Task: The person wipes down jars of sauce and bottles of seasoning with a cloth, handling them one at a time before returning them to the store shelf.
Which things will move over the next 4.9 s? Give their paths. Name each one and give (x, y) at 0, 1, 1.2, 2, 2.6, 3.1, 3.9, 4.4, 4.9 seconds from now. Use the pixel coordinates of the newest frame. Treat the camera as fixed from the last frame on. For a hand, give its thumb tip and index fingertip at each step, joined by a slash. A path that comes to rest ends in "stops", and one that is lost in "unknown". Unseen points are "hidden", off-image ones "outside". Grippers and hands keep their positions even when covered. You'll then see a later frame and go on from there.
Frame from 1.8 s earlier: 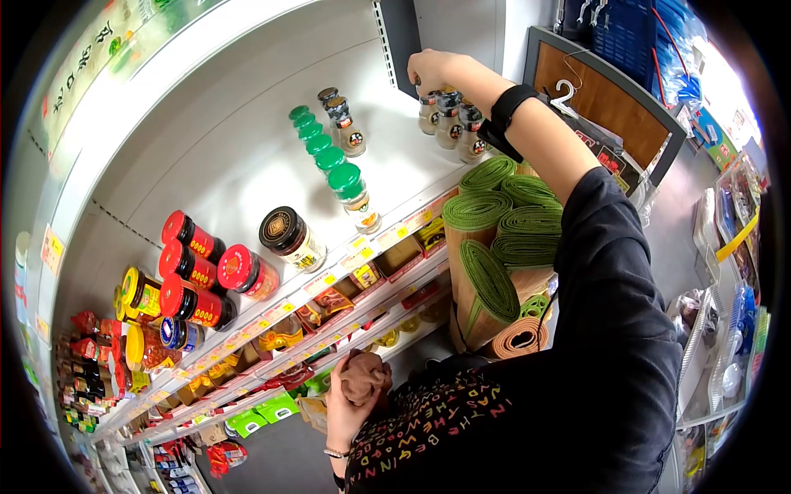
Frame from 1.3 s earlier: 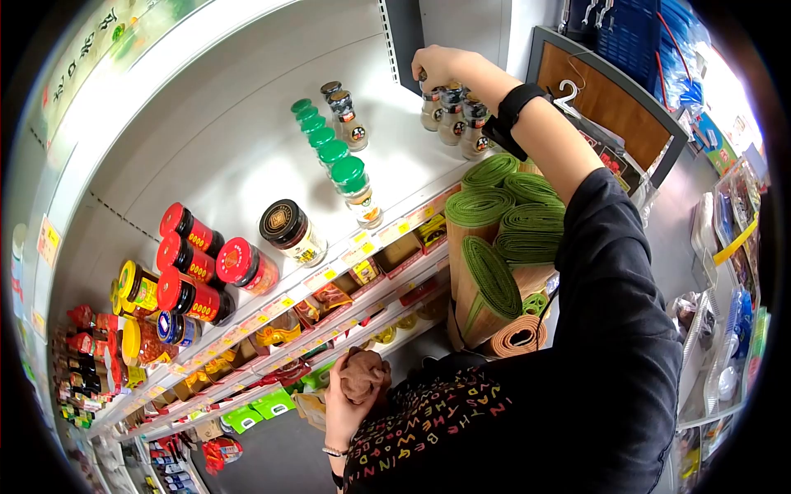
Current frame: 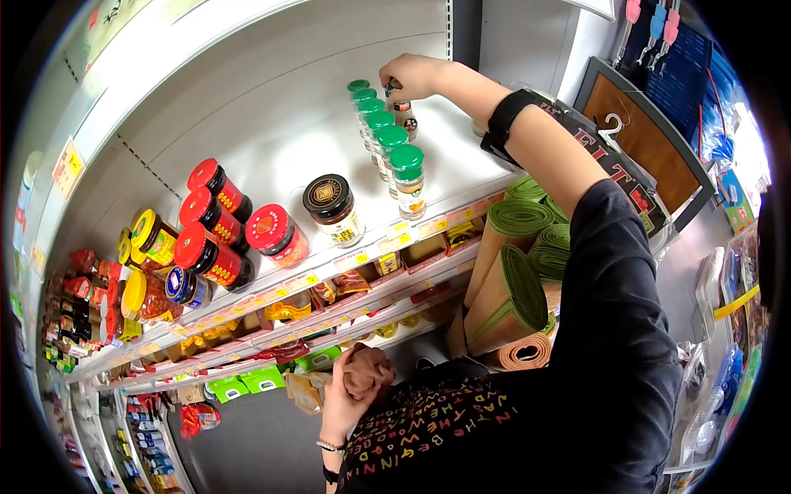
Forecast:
brown cloth: (367, 372) hidden hidden (350, 371) (349, 366) (351, 366) (361, 369) stops
black-capped spice grinder: (404, 115) (464, 96) (465, 95) (460, 95) stops
black-capped spice grinder: (394, 91) (394, 91) (394, 91) (398, 93) (449, 86) (442, 84) stops
green-capped bottle of brown seasoning: (409, 183) (409, 183) (409, 183) (409, 183) (409, 183) (409, 183) (409, 183) (415, 179) (475, 143)
right hand: (392, 95)/(388, 80) (468, 75)/(459, 63) (470, 76)/(461, 64) (391, 76)/(395, 64) (447, 64)/(448, 51) (433, 43)/(433, 28) (410, 145)/(414, 122) (413, 167)/(435, 146) (471, 124)/(497, 110)

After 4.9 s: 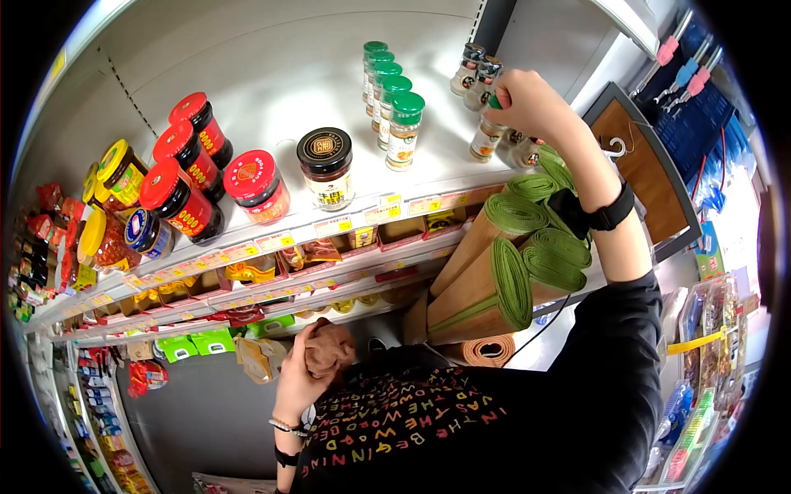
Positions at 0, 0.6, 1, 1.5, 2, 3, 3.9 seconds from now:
green-capped bottle of brown seasoning: (488, 131) (506, 143) (506, 144) (496, 144) (491, 145) (493, 152) (493, 152)
green-capped bottle of brown seasoning: (403, 131) (403, 131) (403, 131) (403, 131) (403, 131) (403, 131) (443, 119)
right hand: (490, 111)/(521, 104) (509, 123)/(516, 107) (512, 128)/(516, 110) (503, 127)/(509, 110) (497, 127)/(503, 109) (464, 92)/(470, 70) (443, 89)/(442, 66)

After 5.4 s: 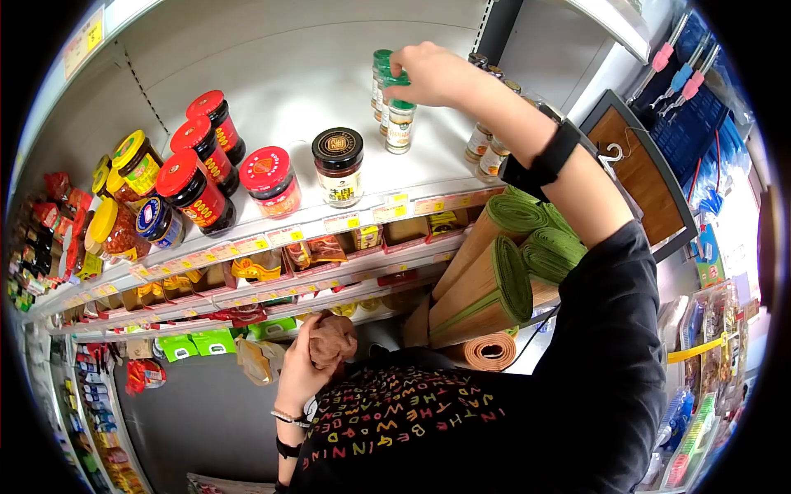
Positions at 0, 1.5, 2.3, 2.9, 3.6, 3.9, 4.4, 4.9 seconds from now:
brown cloth: (331, 342) (316, 348) (318, 346) (322, 347) (315, 350) (314, 354) (320, 348) (322, 348)
green-capped bottle of brown seasoning: (388, 107) (388, 107) (454, 104) (468, 119) stops
green-capped bottle of brown seasoning: (384, 87) (384, 87) (384, 87) (384, 87) (384, 87) (384, 91) (448, 91) (452, 103)
left hand: (339, 354)/(318, 311) (321, 362)/(301, 319) (324, 361)/(305, 317) (328, 362)/(309, 317) (321, 366)/(301, 322) (319, 369)/(300, 328) (327, 361)/(308, 319) (329, 362)/(309, 320)
right hand: (388, 89)/(400, 72) (381, 61)/(393, 42) (451, 73)/(460, 64) (474, 90)/(480, 81) (383, 56)/(395, 43) (381, 70)/(390, 56) (450, 66)/(454, 54) (457, 79)/(462, 68)

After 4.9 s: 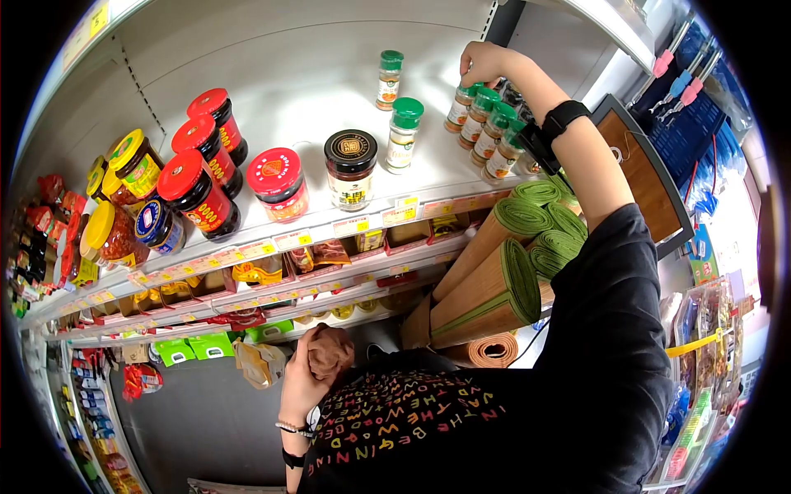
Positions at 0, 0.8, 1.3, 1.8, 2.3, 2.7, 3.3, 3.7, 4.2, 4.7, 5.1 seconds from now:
brown cloth: (330, 353) (326, 358) (327, 360) (306, 369) (297, 359) (299, 351) (300, 348) (300, 346) (295, 344) (252, 370) (229, 375)
green-capped bottle of white seasoning: (402, 135) (402, 135) (402, 135) (402, 135) (402, 135) (402, 135) (402, 135) (402, 135) (402, 135) (322, 108) (294, 115)
green-capped bottle of brown seasoning: (388, 80) (388, 80) (388, 80) (388, 80) (383, 83) (410, 68) (449, 89) (447, 92) hidden hidden hidden
left hand: (338, 367)/(316, 325) (331, 372)/(313, 331) (334, 373)/(313, 333) (317, 379)/(290, 342) (303, 373)/(280, 335) (305, 365)/(283, 324) (305, 362)/(285, 320) (304, 360)/(285, 317) (301, 360)/(278, 316) (259, 385)/(232, 347) (239, 387)/(210, 351)
right hand: (464, 82)/(468, 71) (489, 84)/(509, 82) (455, 62)/(461, 45) (400, 44)/(398, 29) (384, 62)/(378, 47) (423, 47)/(410, 40) (464, 67)/(456, 61) (461, 71)/(455, 62) (409, 126)/(392, 107) (336, 88)/(315, 76) (296, 114)/(272, 99)

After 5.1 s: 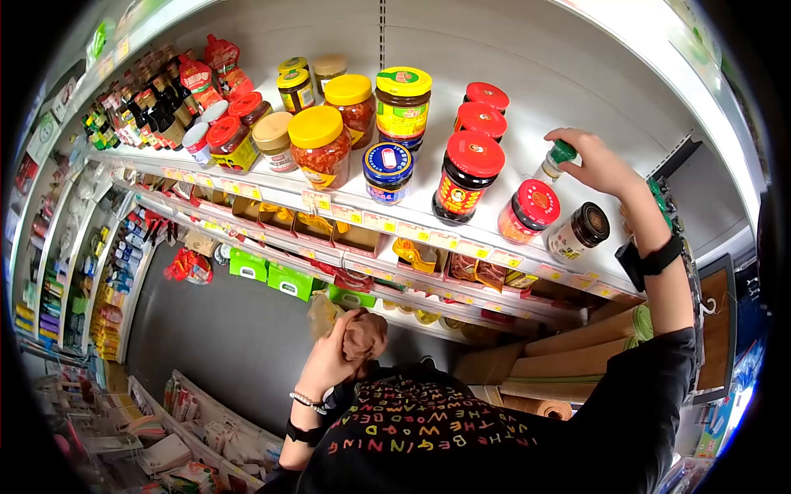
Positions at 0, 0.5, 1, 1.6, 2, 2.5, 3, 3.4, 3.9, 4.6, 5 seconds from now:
brown cloth: (363, 337) (338, 317) (306, 300) (284, 269) (290, 271) (348, 317) (300, 287) (314, 316) (334, 315) (380, 337) (395, 367)
left hand: (364, 352)/(357, 308) (337, 332)/(334, 285) (302, 315)/(313, 274) (292, 290)/(278, 235) (268, 266)/(255, 221) (230, 179)/(230, 131) (283, 305)/(284, 256) (289, 340)/(306, 287) (319, 339)/(315, 322) (271, 208)/(255, 161) (292, 141)/(275, 94)
right hand: (561, 163)/(547, 136) (688, 257)/(690, 208) unknown

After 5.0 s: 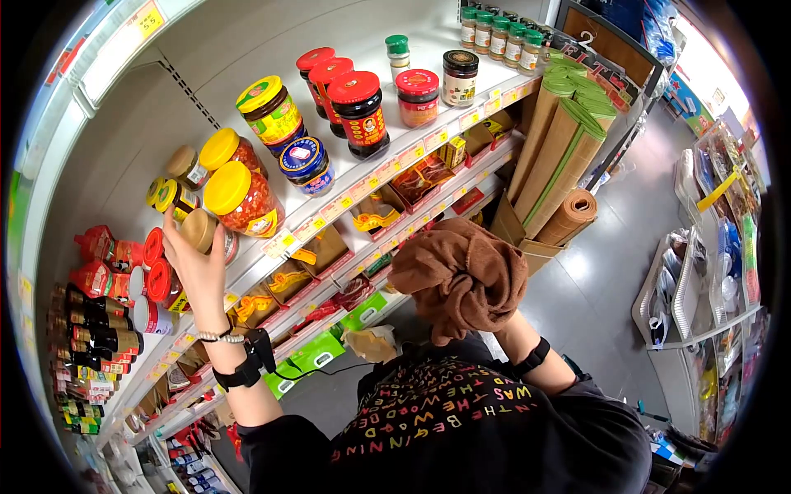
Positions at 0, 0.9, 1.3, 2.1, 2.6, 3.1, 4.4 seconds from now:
brown cloth: (461, 278) (370, 276) (361, 301) (400, 264) (479, 202) (613, 151) (644, 104)
sauce jar with tan lid: (209, 236) hidden hidden hidden (439, 275) (514, 57) (486, 66)
left hand: (217, 224)/(171, 203) (373, 293)/(284, 265) (392, 320)/(311, 275) (404, 282)/(377, 249) (472, 256)/(450, 205) (544, 58)/(517, 27) (515, 55)/(483, 42)
right hand: (463, 263)/(450, 246) (400, 352)/(372, 260) (398, 304)/(370, 260) (413, 259)/(403, 239) (513, 176)/(495, 164) (627, 139)/(606, 128) (675, 141)/(656, 85)

